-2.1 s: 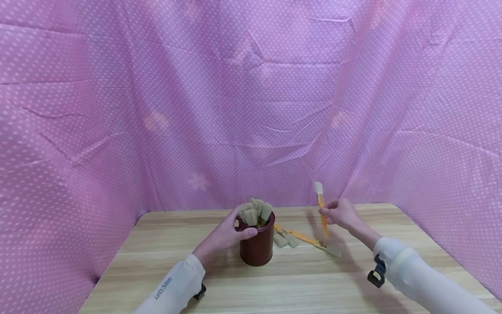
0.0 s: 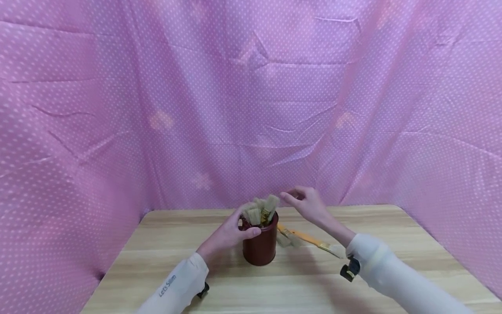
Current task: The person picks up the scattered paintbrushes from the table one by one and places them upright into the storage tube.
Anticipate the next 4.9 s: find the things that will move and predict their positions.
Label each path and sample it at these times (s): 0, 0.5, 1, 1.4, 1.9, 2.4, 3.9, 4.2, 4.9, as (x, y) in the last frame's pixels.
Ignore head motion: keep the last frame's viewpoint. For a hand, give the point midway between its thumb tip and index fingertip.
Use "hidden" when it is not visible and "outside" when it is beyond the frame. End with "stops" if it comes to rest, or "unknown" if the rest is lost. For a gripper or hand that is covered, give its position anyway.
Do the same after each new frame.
orange-handled paintbrush: (317, 242) (316, 242) (323, 235) (326, 231) (327, 233) (308, 208) (247, 216) hidden hidden
left hand: (252, 216) (250, 216) (238, 215) (232, 216) stops
right hand: (279, 198) (303, 233) (317, 235) (325, 225) (324, 234) (305, 215) (256, 203) (264, 200) (277, 226)

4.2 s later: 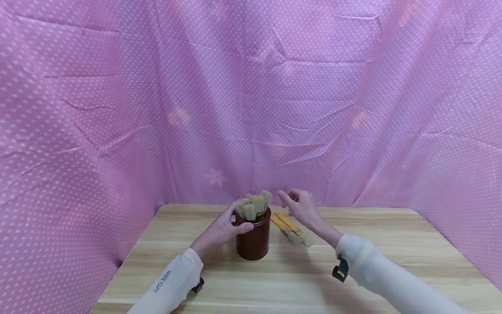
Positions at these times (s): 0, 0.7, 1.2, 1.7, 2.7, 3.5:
orange-handled paintbrush: (293, 228) (292, 225) (314, 226) (318, 229) (290, 195) (258, 201)
right hand: (277, 198) (288, 224) (306, 223) (314, 226) (285, 203) (254, 209)

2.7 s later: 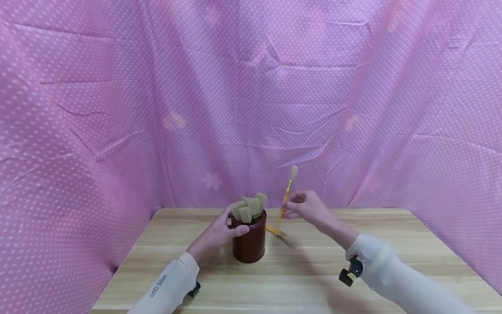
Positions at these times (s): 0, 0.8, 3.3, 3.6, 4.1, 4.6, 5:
orange-handled paintbrush: (285, 197) (254, 204) (236, 219) (246, 216) (247, 223) stops
orange-handled paintbrush: (277, 233) (277, 233) (277, 233) (277, 233) (277, 233) (278, 233) (308, 236)
left hand: (240, 214) (241, 215) (239, 226) (240, 214) stops
right hand: (281, 205) (250, 212) (229, 214) (247, 207) (265, 210) (278, 235) (304, 229)

